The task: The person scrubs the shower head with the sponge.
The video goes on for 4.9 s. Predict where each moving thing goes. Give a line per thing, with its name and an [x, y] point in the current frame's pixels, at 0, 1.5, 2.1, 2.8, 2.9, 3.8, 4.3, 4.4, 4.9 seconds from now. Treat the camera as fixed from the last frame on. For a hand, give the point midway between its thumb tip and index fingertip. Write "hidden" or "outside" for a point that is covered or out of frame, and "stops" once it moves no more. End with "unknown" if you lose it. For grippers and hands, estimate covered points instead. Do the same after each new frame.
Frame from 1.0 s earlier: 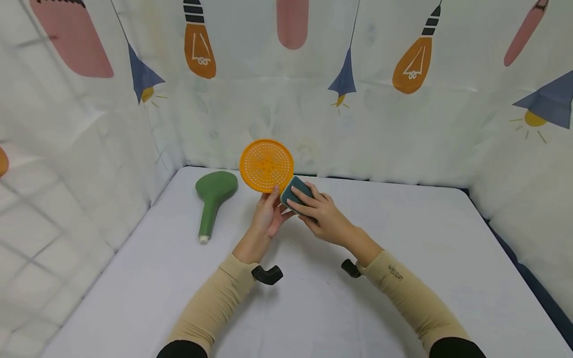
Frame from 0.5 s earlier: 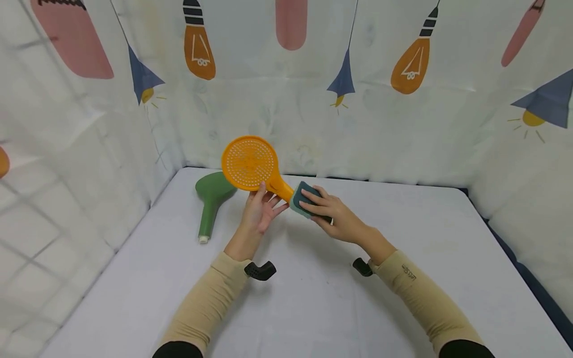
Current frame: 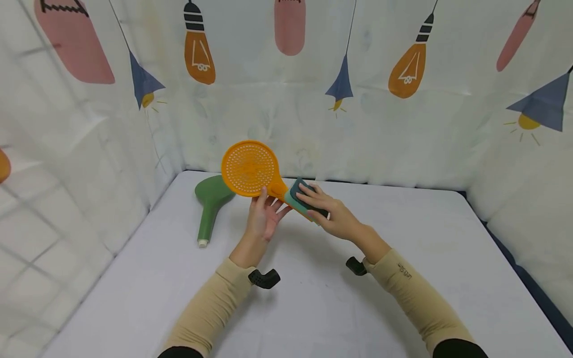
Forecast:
teal scrub sponge: [306, 200] [312, 201] [310, 214] [322, 213] [322, 213] [331, 202] [331, 201] stops
right hand: [294, 205] [298, 213] [300, 229] [311, 224] [311, 225] [321, 211] [321, 210] [320, 211] [316, 213]

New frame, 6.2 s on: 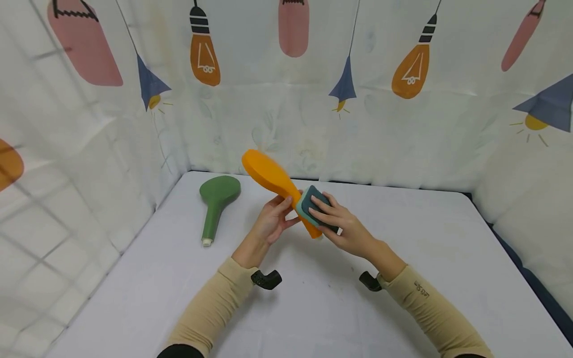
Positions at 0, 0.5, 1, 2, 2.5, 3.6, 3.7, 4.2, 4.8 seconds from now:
orange shower head: [279, 183] [281, 183] [276, 184] [269, 186] [275, 186] [278, 191] [276, 191] [265, 195] [280, 195]
teal scrub sponge: [317, 209] [313, 209] [315, 215] [314, 225] [310, 206] [308, 204] [304, 207] [313, 229] [302, 213]
left hand: [285, 193] [282, 192] [272, 185] [263, 186] [270, 188] [274, 193] [272, 193] [256, 194] [276, 200]
right hand: [306, 222] [302, 223] [303, 233] [306, 242] [300, 218] [296, 219] [293, 224] [305, 246] [292, 230]

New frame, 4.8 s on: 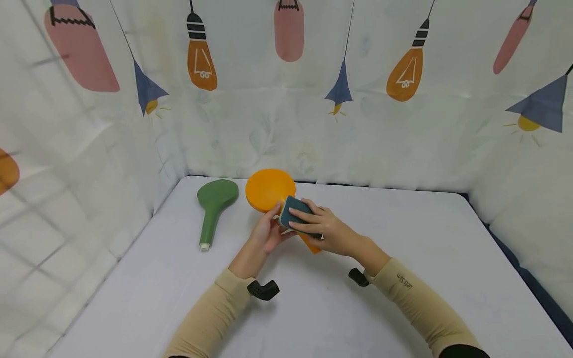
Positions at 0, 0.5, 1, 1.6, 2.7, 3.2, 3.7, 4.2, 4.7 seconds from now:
orange shower head: [278, 198] [270, 198] [280, 198] [281, 200] [277, 210] [273, 210] [267, 207] [262, 207] [259, 208]
teal scrub sponge: [299, 216] [302, 227] [294, 224] [300, 237] [351, 197] [373, 192] [398, 191] [412, 197] [420, 200]
left hand: [273, 203] [263, 200] [272, 206] [275, 208] [269, 217] [262, 216] [257, 214] [250, 214] [245, 214]
right hand: [290, 233] [293, 244] [286, 244] [293, 256] [339, 207] [363, 197] [388, 193] [403, 199] [411, 201]

